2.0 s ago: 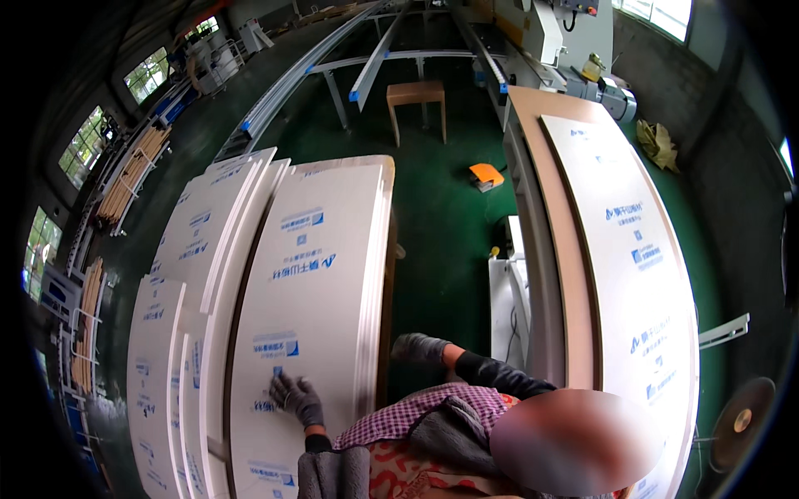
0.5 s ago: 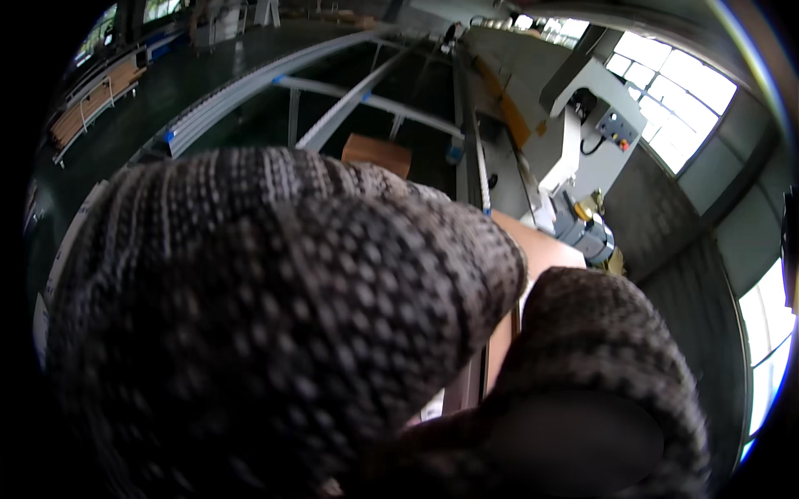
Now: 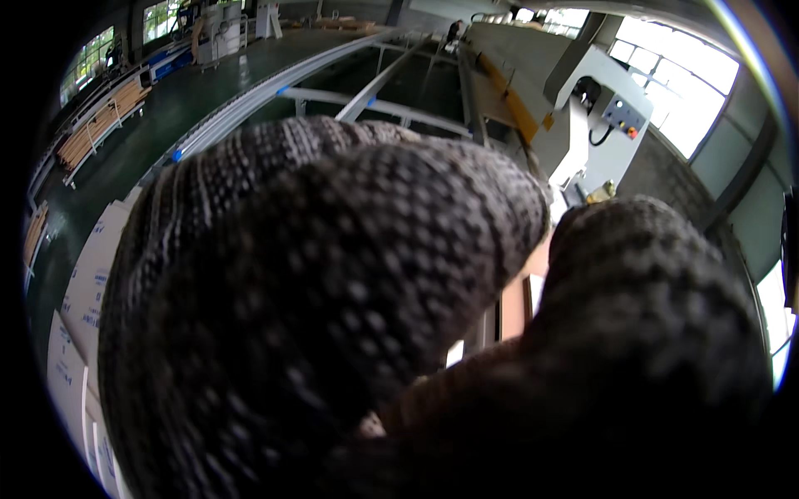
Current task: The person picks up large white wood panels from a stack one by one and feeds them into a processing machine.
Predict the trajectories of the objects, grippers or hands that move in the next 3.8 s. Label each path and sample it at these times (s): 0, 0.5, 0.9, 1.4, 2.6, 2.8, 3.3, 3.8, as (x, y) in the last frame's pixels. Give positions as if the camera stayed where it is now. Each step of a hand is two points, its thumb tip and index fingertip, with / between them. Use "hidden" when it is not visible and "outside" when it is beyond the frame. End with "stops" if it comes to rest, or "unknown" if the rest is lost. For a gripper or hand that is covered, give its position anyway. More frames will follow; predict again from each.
long white wood panel with blue print: hidden hidden hidden hidden (574, 185) (574, 185) (574, 185) (579, 234)
left hand: outside outside outside (397, 396)/(379, 366) (454, 406)/(457, 396) (456, 383)/(459, 377) (472, 307)/(478, 307) (505, 283)/(512, 292)
right hand: (548, 394)/(550, 395) (551, 391)/(553, 393) (554, 389)/(556, 390) (545, 395)/(550, 394) (557, 365)/(559, 366) (564, 355)/(567, 356) (588, 335)/(588, 336) (612, 323)/(605, 324)

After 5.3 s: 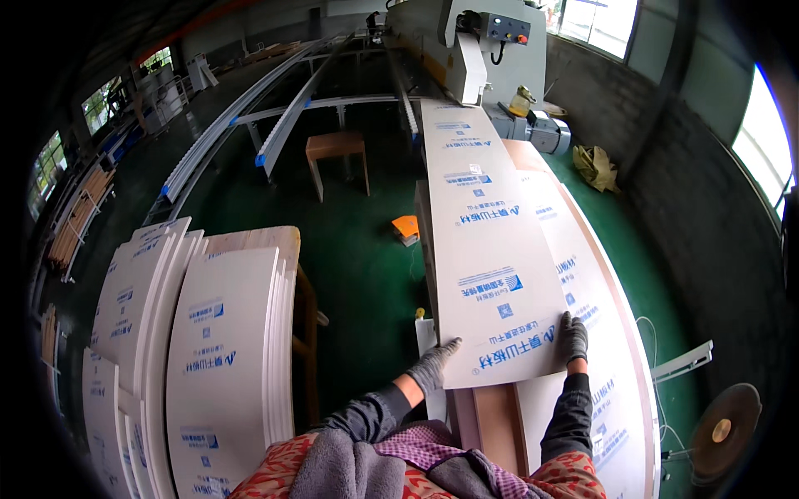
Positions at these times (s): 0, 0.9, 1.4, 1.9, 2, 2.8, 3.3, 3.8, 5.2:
long white wood panel with blue print: (481, 206) outside outside hidden hidden hidden outside outside hidden
left hand: (458, 338)/(464, 343) (256, 491)/(252, 485) unknown
right hand: (568, 314)/(572, 321) outside outside/(367, 497) outside outside outside/(203, 491) outside/(181, 491) outside/(179, 490) (238, 460)/(230, 452)

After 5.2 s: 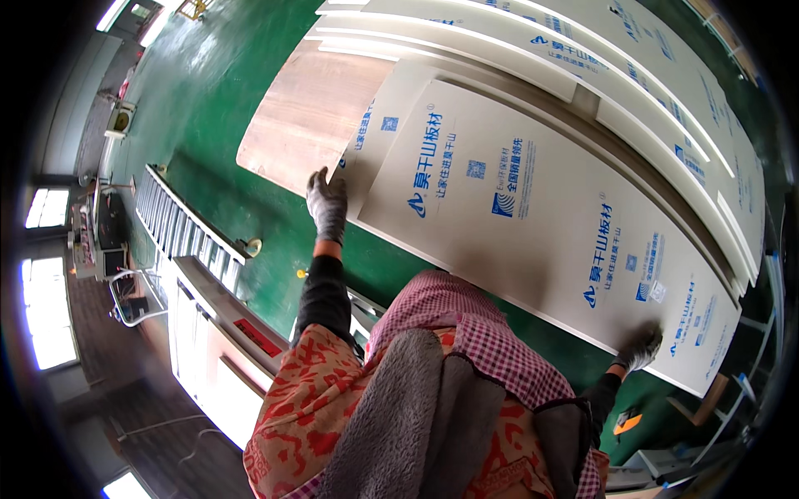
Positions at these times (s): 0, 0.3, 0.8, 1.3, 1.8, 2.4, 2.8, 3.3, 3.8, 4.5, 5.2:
long white wood panel with blue print: (562, 225) (560, 227) (566, 223) (583, 247) (594, 249) (614, 265) (645, 199) stops
left hand: (341, 178)/(325, 169) (347, 170)/(342, 185) (341, 159)/(325, 148) (474, 81)/(466, 73) (485, 79)/(460, 78) (545, 127)/(543, 110) (628, 315)/(651, 294) (652, 380)/(668, 370) (652, 473)/(649, 467) (630, 490)/(621, 488) (595, 494)/(586, 491)
right hand: (653, 333)/(659, 326) (653, 334)/(659, 325) (640, 339)/(646, 347) (569, 331)/(559, 307) (562, 310)/(555, 304) (554, 300)/(546, 305) (589, 390)/(593, 380) outside outside outside outside

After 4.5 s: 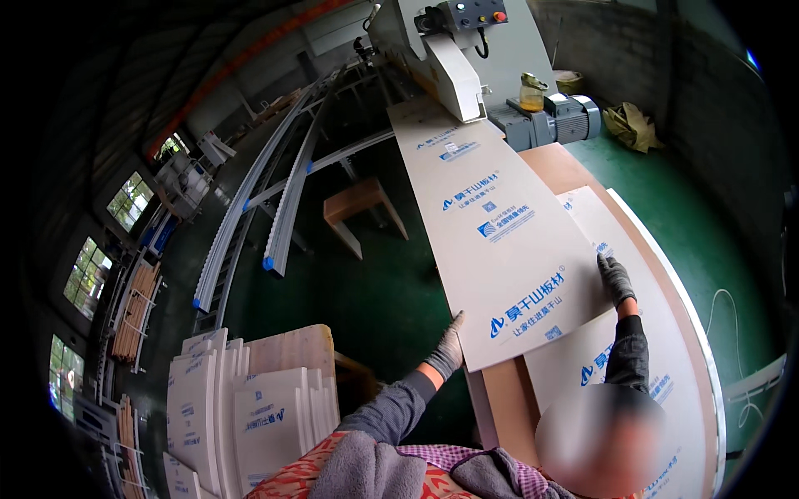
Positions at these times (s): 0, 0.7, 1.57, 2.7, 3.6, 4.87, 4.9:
long white wood panel with blue print: (481, 206) (479, 279) outside outside outside outside outside
left hand: (463, 312)/(479, 313) (505, 410)/(517, 405) outside outside unknown
right hand: (600, 257)/(605, 262) (639, 341)/(644, 339) outside outside outside outside outside

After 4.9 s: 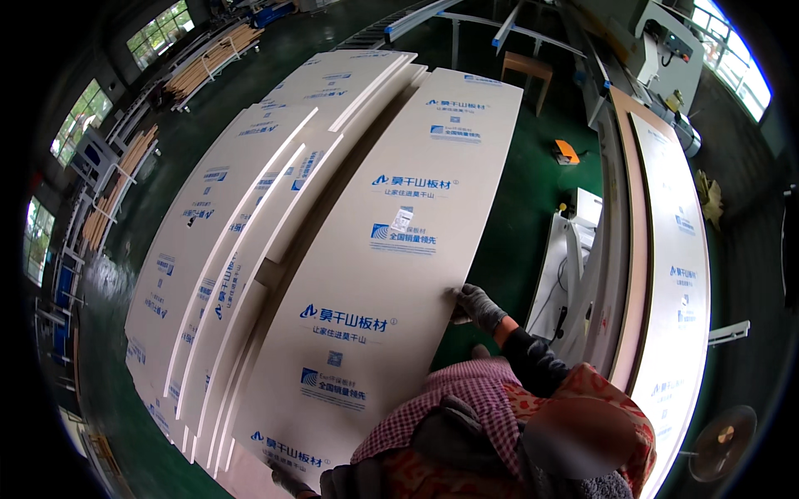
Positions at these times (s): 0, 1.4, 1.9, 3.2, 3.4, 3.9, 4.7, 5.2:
long white wood panel with blue print: (378, 266) (337, 192) stops
left hand: (274, 456)/(272, 455) (376, 299)/(353, 294) (399, 251)/(372, 253) (471, 127)/(450, 125) (480, 125)/(458, 121) (489, 124)/(466, 118) (576, 107)/(572, 108) (599, 105)/(597, 112)
right hand: (453, 286)/(446, 292) (515, 230)/(512, 233) (658, 201)/(656, 200) (564, 116)/(564, 115) (592, 118)/(592, 117) (646, 148)/(649, 149) (655, 152)/(655, 153) (669, 161)/(669, 162)

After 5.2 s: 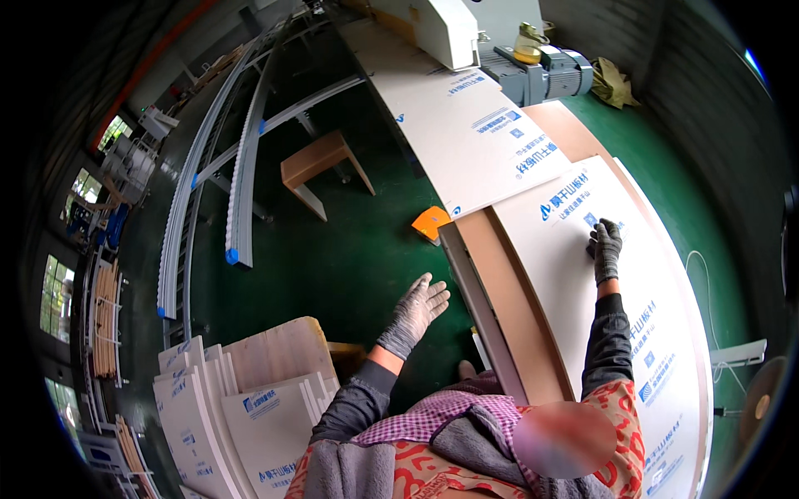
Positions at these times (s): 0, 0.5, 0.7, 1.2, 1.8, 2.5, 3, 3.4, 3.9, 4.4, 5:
extra-long white wood panel with blue print: (449, 119) (479, 128) (491, 145) (540, 238) (591, 383) (638, 493) outside outside hidden hidden hidden
left hand: (423, 280)/(430, 275) (474, 256)/(488, 260) (488, 269)/(502, 271) (524, 331)/(532, 328) (553, 407)/(555, 396) (570, 477)/(574, 464) (581, 498)/(582, 487) outside outside outside outside
right hand: (600, 225)/(599, 220) (616, 210)/(620, 205) (615, 212)/(615, 213) (633, 261)/(635, 263) (660, 329)/(659, 325) (674, 401)/(673, 393) (678, 436)/(681, 424) (677, 464)/(683, 450) outside unknown

